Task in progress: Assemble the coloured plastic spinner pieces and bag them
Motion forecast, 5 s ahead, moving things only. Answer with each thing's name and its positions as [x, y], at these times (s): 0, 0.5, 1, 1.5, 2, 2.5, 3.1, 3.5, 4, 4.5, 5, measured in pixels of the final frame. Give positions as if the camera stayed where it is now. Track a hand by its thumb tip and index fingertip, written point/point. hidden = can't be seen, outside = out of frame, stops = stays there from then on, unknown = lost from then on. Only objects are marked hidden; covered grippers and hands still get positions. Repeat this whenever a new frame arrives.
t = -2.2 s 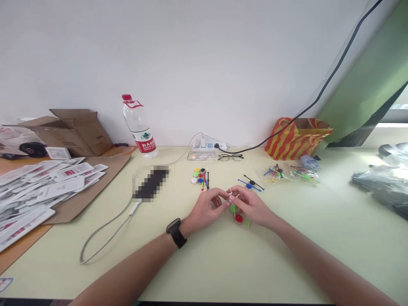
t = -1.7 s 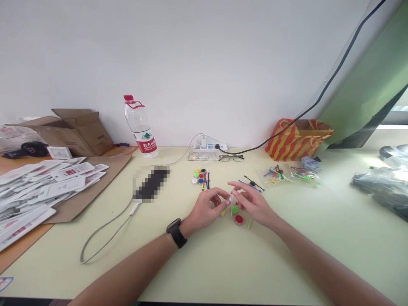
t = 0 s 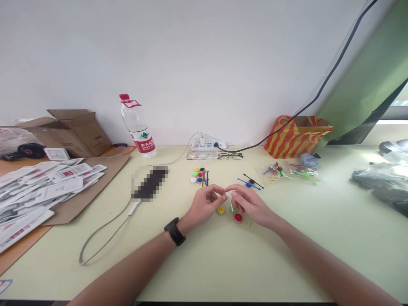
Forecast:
white plastic spinner: [228, 196] [228, 199] [226, 200] [226, 205] [228, 197] [229, 192] [246, 181] [251, 184] stops
left hand: [228, 196]/[227, 195] [228, 199]/[227, 198] [228, 200]/[227, 198] [229, 209]/[231, 209] [229, 199]/[228, 197] [228, 197]/[226, 194] [232, 210]/[228, 200] [227, 213]/[222, 208] [227, 211]/[224, 206] [227, 208]/[226, 206] [228, 210]/[228, 209]
right hand: [232, 193]/[225, 194] [228, 201]/[225, 198] [228, 201]/[225, 198] [227, 205]/[233, 207] [237, 188]/[231, 184] [232, 192]/[229, 189] [245, 184]/[243, 187] [249, 186]/[247, 187] [255, 208]/[251, 207] [252, 209]/[247, 205] [257, 212]/[253, 208]

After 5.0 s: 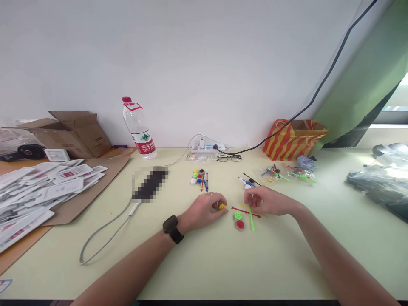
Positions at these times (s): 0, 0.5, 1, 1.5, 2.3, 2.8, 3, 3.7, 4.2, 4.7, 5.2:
yellow spinner arrow: [249, 207] [246, 202] [238, 196] [231, 198] [222, 200] [223, 201] [224, 203] stops
right hand: [255, 213]/[251, 209] [248, 201]/[246, 198] [241, 202]/[239, 197] [231, 196]/[230, 203] [227, 201]/[224, 199] [227, 205]/[227, 203] [227, 206]/[227, 204] [229, 208]/[228, 208] [230, 208]/[230, 209] stops

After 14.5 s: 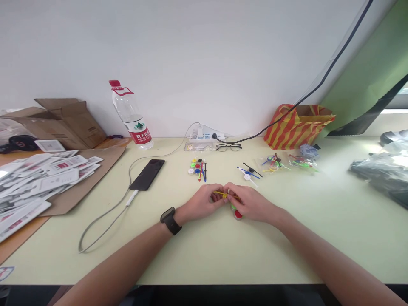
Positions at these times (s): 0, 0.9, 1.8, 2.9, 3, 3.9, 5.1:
right hand: [233, 198]/[231, 201] [229, 197]/[226, 197] [229, 199]/[228, 198] [231, 200]/[227, 200] [230, 200]/[227, 200] [230, 197]/[226, 196] [228, 197]/[226, 193]

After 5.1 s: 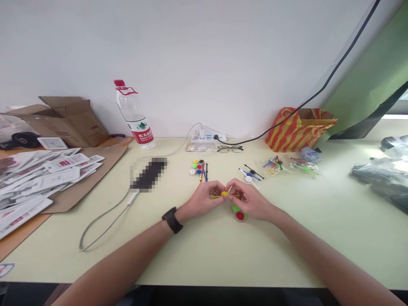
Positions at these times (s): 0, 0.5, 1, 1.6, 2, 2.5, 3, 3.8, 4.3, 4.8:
left hand: [230, 197]/[229, 197] [229, 195]/[227, 194] [230, 194]/[228, 193] [227, 188]/[225, 188] [226, 185]/[224, 185] [226, 186]/[224, 188] [227, 188]/[224, 189] [228, 189]/[223, 191] [231, 196]/[227, 198] [231, 198]/[227, 201]
right hand: [229, 198]/[228, 194] [231, 193]/[230, 190] [233, 188]/[231, 177] [234, 185]/[232, 178] [233, 188]/[232, 176] [231, 189]/[230, 180] [232, 188]/[229, 180] [230, 191]/[227, 183] [229, 193]/[226, 184] [228, 197]/[223, 186]

